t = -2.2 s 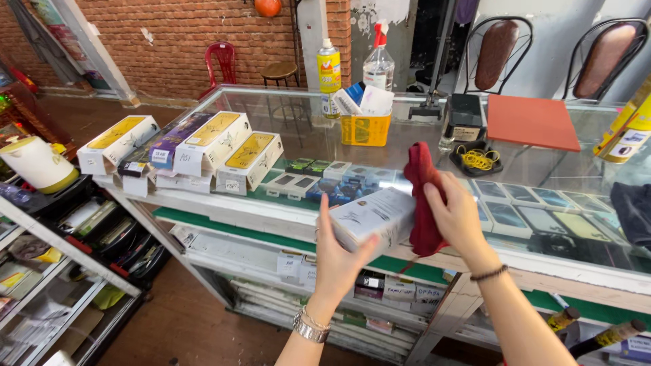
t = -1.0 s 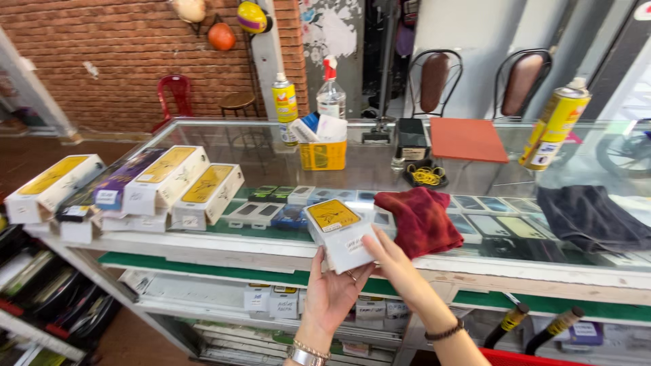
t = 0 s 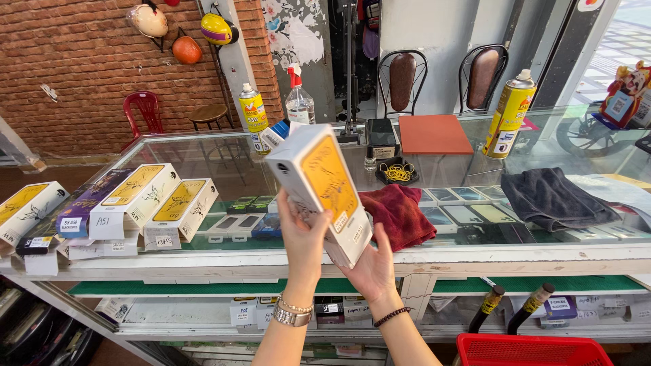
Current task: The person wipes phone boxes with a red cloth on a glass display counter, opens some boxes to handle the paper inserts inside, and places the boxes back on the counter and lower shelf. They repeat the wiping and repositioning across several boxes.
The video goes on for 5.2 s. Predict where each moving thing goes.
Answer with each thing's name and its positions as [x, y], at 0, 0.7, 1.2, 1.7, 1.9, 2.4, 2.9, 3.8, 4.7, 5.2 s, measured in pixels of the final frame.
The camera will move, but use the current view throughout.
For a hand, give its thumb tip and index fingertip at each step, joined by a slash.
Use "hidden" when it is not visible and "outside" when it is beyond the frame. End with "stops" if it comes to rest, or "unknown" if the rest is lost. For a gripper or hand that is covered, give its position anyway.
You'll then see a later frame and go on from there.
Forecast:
white and yellow screen protector box: [322, 193] [259, 199] [263, 216] stops
stack of white screen protector sleeves: hidden [367, 226] [338, 220] [341, 218] [356, 214] [344, 217] [349, 217] [350, 225] stops
single white screen protector sleeve: hidden [312, 236] [314, 259] [338, 262] [346, 231] [351, 193] hidden hidden hidden hidden
small batch of screen protector sleeves: hidden hidden hidden hidden hidden hidden hidden [321, 208] [320, 215] [346, 229]
left hand: [329, 214]/[294, 182] [246, 197]/[229, 196] [246, 235]/[225, 227] [346, 275]/[354, 274] [363, 248]/[369, 257] [346, 215]/[344, 237] [343, 218]/[346, 239] [316, 218]/[308, 201] [319, 207]/[314, 199] [290, 262]/[282, 211]
right hand: [376, 226]/[344, 217] [394, 223]/[392, 215] [367, 212]/[387, 202] [368, 204]/[382, 195] [368, 206]/[379, 201] [359, 208]/[360, 192] [365, 201]/[362, 193] [336, 218]/[336, 206] [334, 219]/[330, 208] [356, 241]/[359, 214]

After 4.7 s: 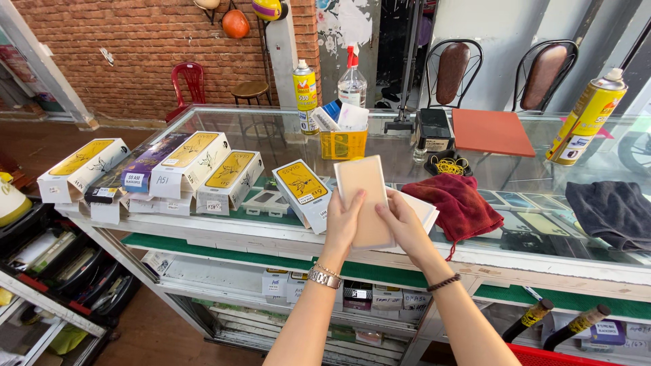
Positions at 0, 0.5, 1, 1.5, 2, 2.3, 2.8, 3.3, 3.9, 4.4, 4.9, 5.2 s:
white and yellow screen protector box: [304, 193] [308, 191] [307, 185] [317, 192] [308, 194] [299, 200] [299, 200] [299, 200] [299, 200] [303, 197] [319, 196] [328, 197]
stack of white screen protector sleeves: [419, 210] [419, 210] [419, 210] [419, 210] [419, 210] [388, 206] [395, 206] [406, 209] stops
small batch of screen protector sleeves: [364, 200] [390, 218] [340, 243] [335, 224] [322, 215] hidden hidden hidden hidden hidden hidden hidden
small batch of screen protector sleeves: hidden hidden hidden hidden hidden hidden hidden [370, 200] [370, 204] [380, 241] [344, 255] [348, 234]
left hand: [363, 192]/[357, 183] [326, 243]/[324, 192] [316, 197]/[317, 194] [313, 195]/[315, 194] [305, 195]/[306, 194] [362, 210]/[359, 210] [380, 210]/[379, 228] [361, 206]/[356, 190] [368, 207]/[364, 197] [321, 236]/[328, 202] [334, 210]/[335, 204] [345, 213]/[348, 208]
right hand: [376, 206]/[372, 195] [397, 231]/[401, 205] [351, 258]/[360, 229] [346, 235]/[357, 218] [342, 228]/[357, 203] [394, 193]/[399, 183] [389, 201]/[396, 200] [379, 208]/[379, 196] [376, 220]/[378, 205] [387, 254]/[393, 236] [352, 255]/[357, 230] [352, 217]/[365, 202]

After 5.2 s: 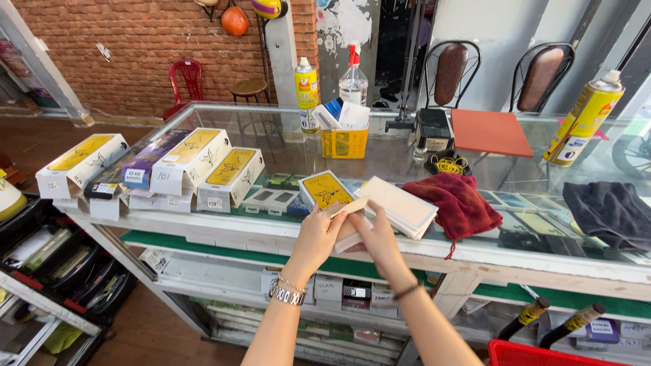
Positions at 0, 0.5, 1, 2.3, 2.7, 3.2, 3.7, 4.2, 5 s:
white and yellow screen protector box: [329, 195] [332, 192] [314, 197] [314, 197] [316, 197] [322, 192] [325, 194] [309, 199] [309, 199]
stack of white screen protector sleeves: [398, 205] [398, 205] [397, 205] [399, 198] [399, 198] [399, 198] [399, 198] [395, 207] [412, 171]
small batch of screen protector sleeves: [348, 233] [349, 216] hidden hidden hidden hidden hidden hidden hidden
small batch of screen protector sleeves: hidden hidden hidden [414, 198] [408, 225] [352, 254] [344, 222] hidden hidden
left hand: [345, 212]/[349, 206] [343, 200]/[343, 196] [366, 210]/[365, 207] [405, 198]/[403, 178] [327, 244]/[329, 191] [339, 209]/[341, 204] [337, 206]/[335, 205] [379, 217]/[360, 200] [378, 198]/[360, 175]
right hand: [353, 216]/[365, 201] [351, 230]/[360, 216] [408, 193]/[406, 186] [416, 204]/[418, 185] [418, 228]/[421, 215] [356, 249]/[363, 227] [347, 227]/[360, 217] [399, 192]/[400, 192] [411, 185]/[409, 175]

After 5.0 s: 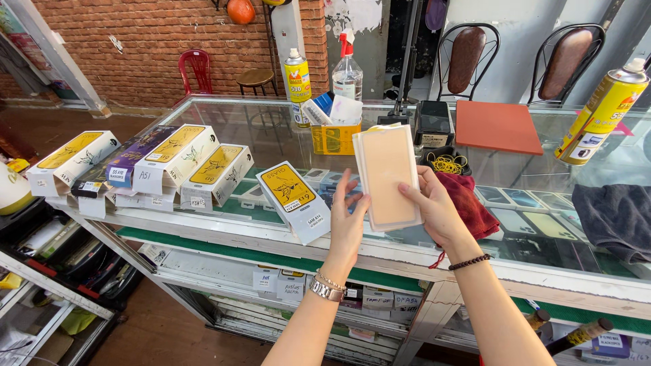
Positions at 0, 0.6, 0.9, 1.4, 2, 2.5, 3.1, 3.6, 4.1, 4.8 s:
white and yellow screen protector box: [294, 200] [294, 200] [294, 200] [297, 198] [303, 192] [305, 200] [305, 200] [305, 200] [305, 198] [321, 191]
stack of white screen protector sleeves: [388, 177] [398, 197] [401, 198] [376, 237] [320, 269] [378, 220] [378, 216] [361, 233] stops
small batch of screen protector sleeves: hidden hidden hidden hidden hidden hidden [431, 195] [405, 195] [401, 233] [338, 252]
left hand: [368, 197]/[352, 173] [387, 208]/[379, 181] [399, 210]/[393, 192] [305, 254]/[303, 201] [326, 203]/[323, 201] [376, 211]/[374, 195] [375, 208]/[373, 199] [389, 204]/[382, 181] [318, 258]/[321, 198] [331, 208]/[331, 202]
right hand: [403, 185]/[403, 174] [418, 208]/[427, 182] [399, 218]/[405, 194] [393, 235]/[395, 219] [345, 262]/[365, 235] [412, 217]/[418, 192] [438, 199]/[442, 187] [417, 208]/[416, 187] [409, 242]/[409, 228] [342, 253]/[360, 219]

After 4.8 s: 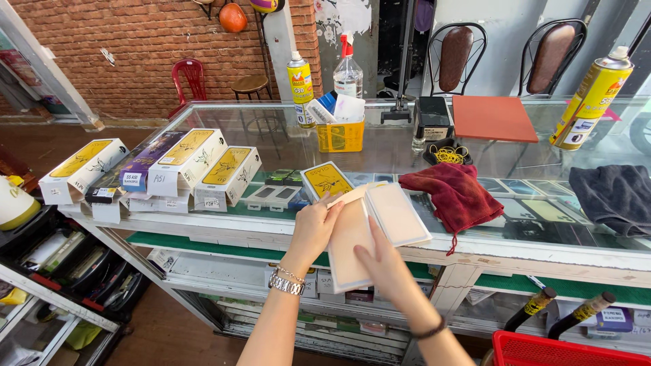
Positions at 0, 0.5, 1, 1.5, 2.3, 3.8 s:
white and yellow screen protector box: [330, 187] [332, 186] [318, 186] [317, 195] [317, 195] [334, 187]
stack of white screen protector sleeves: [399, 213] [399, 213] [391, 212] [390, 210] [419, 192] [372, 240]
small batch of screen protector sleeves: [350, 245] [352, 217] hidden hidden hidden hidden
left hand: [341, 203]/[340, 197] [339, 198]/[335, 199] [349, 205]/[339, 191] [380, 212]/[362, 200] [411, 203]/[403, 192] [347, 207]/[351, 197]
right hand: [353, 245]/[369, 212] [346, 261]/[364, 225] [396, 204]/[415, 195] [384, 208]/[406, 197] [415, 208]/[417, 193] [363, 224]/[361, 205]

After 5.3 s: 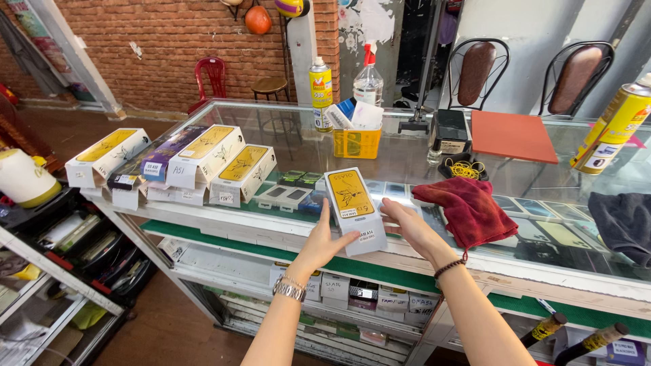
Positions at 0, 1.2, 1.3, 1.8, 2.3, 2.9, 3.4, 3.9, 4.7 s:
red cloth: [469, 208] [469, 208] [469, 208] [469, 208] [469, 208] [469, 208] [469, 208] [469, 208] [341, 227]
white and yellow screen protector box: [353, 207] [220, 280] [226, 288] [252, 283] [274, 276] hidden hidden hidden hidden
white and yellow screen protector box: [243, 173] [243, 173] [243, 173] [243, 173] [243, 173] [243, 173] [247, 170] [325, 193] [367, 202]
left hand: [359, 234]/[327, 197] [222, 321]/[200, 284] [225, 322]/[206, 289] [245, 291]/[237, 279] [272, 261]/[267, 252] [215, 263]/[193, 264] [261, 203]/[237, 180] [331, 238]/[311, 207] [351, 249]/[320, 211]
right hand: [387, 201]/[379, 203] [245, 292]/[247, 275] [247, 297]/[249, 284] [260, 293]/[269, 282] [274, 308]/[273, 308] [252, 272]/[249, 267] [287, 209]/[282, 208] [328, 205]/[349, 181] [324, 251]/[320, 227]

